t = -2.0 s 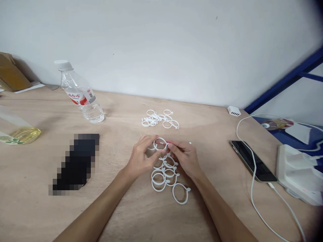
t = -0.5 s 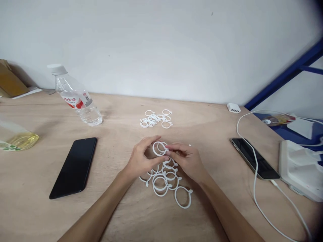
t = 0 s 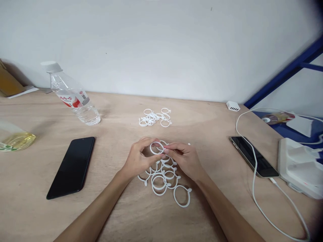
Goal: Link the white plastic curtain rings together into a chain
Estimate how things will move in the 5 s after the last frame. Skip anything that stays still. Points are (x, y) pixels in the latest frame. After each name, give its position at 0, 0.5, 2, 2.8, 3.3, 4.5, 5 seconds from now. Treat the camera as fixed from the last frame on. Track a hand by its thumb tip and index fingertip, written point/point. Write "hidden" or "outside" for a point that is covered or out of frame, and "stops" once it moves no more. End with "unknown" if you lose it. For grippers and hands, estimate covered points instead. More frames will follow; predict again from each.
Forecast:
white plastic curtain ring: (165, 123) (165, 123) (156, 144) (159, 148) hidden hidden hidden
white plastic curtain ring: hidden (166, 118) (166, 118) (166, 118) (168, 118) (157, 146) (158, 144)
left hand: (165, 154)/(162, 144) (168, 161)/(165, 142) (162, 151)/(161, 142) (165, 153)/(164, 143) (167, 156)/(169, 146) (165, 151)/(161, 142) (165, 154)/(166, 143)
right hand: (164, 149)/(162, 148) (172, 130)/(167, 125) (164, 146)/(162, 142) (170, 132)/(167, 130) (169, 122)/(169, 122) (167, 147)/(164, 147) (164, 124)/(163, 117)

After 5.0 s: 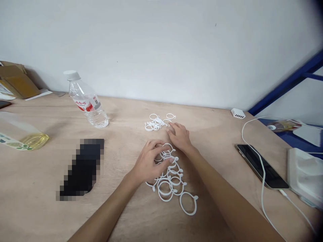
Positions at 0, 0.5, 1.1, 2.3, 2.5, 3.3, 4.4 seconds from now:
white plastic curtain ring: (167, 122) (169, 135) (165, 151) hidden hidden hidden hidden
white plastic curtain ring: hidden hidden hidden (160, 125) (157, 127) (168, 153) hidden
left hand: (171, 159)/(172, 149) (166, 149)/(164, 139) (170, 158)/(166, 144) (175, 166)/(172, 157) (174, 163)/(173, 158) (174, 162)/(172, 147) (172, 158)/(172, 154)
right hand: (169, 129)/(168, 122) (177, 136)/(172, 136) (173, 155)/(169, 149) (161, 131)/(158, 124) (156, 131)/(153, 127) (176, 151)/(175, 146) (166, 132)/(165, 127)

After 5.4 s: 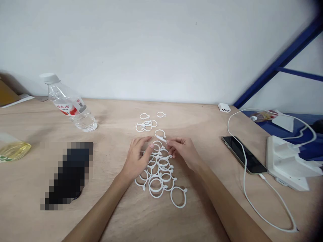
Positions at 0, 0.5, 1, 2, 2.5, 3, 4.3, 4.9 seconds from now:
white plastic curtain ring: (161, 138) (155, 148) (153, 150) hidden hidden hidden hidden hidden
white plastic curtain ring: (159, 134) (160, 134) (160, 134) (158, 142) (158, 148) (157, 149) hidden hidden
white plastic curtain ring: hidden hidden hidden hidden hidden hidden (156, 130) (153, 147)
left hand: (152, 145)/(152, 138) (160, 155)/(157, 141) (159, 154)/(158, 146) (155, 149)/(151, 134) (158, 156)/(161, 140) (157, 154)/(160, 144) (144, 142)/(146, 139) (157, 154)/(153, 140)
right hand: (166, 141)/(166, 145) (164, 150)/(160, 148) (161, 150)/(158, 153) (167, 142)/(163, 140) (166, 149)/(162, 145) (165, 150)/(161, 148) (160, 127)/(161, 127) (158, 150)/(160, 144)

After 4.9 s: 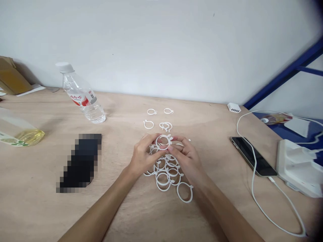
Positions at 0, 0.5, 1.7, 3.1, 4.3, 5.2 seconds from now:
white plastic curtain ring: (164, 126) (164, 126) (167, 127) (173, 125) (162, 134) (158, 134)
left hand: (166, 149)/(162, 135) (166, 151)/(165, 139) (164, 147)/(167, 139) (161, 120)/(162, 123) (164, 136)/(158, 123) (165, 136)/(162, 132)
right hand: (168, 145)/(169, 140) (173, 144)/(168, 140) (173, 129)/(170, 130) (179, 128)/(175, 129) (170, 133)/(165, 134) (164, 134)/(161, 136)

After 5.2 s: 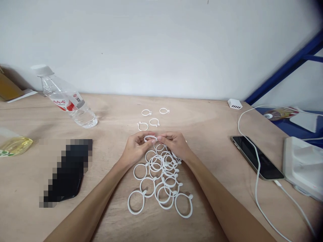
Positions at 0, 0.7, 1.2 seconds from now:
white plastic curtain ring: (143, 126) (143, 126) (147, 137)
left hand: (157, 140)/(155, 135) (148, 134)/(148, 127) (148, 140)/(151, 132)
right hand: (157, 137)/(155, 140) (171, 129)/(170, 131) (163, 135)/(160, 137)

